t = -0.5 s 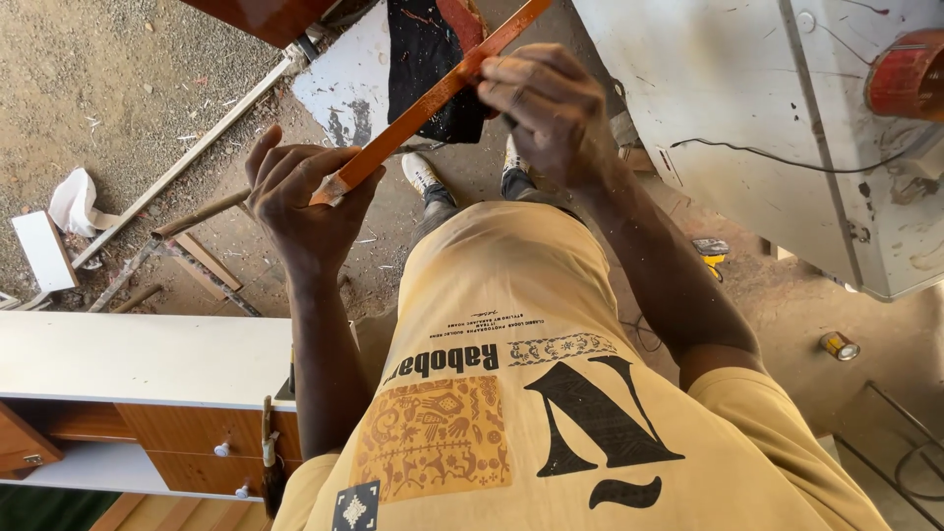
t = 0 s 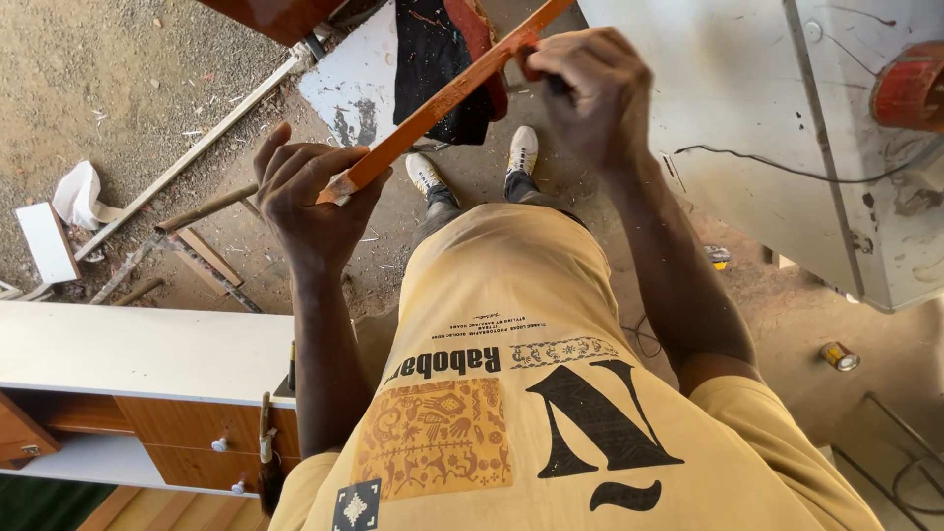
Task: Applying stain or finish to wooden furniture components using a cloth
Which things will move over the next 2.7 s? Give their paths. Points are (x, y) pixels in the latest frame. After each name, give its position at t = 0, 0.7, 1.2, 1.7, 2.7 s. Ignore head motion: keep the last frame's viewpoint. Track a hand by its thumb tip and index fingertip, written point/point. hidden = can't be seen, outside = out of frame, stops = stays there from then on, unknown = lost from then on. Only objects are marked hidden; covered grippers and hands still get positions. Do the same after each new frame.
small red stain-soaked cloth: (528, 59) (559, 37) (587, 23) (610, 12) (474, 96)
right hand: (543, 68)/(528, 62) (572, 39)/(557, 33) unknown

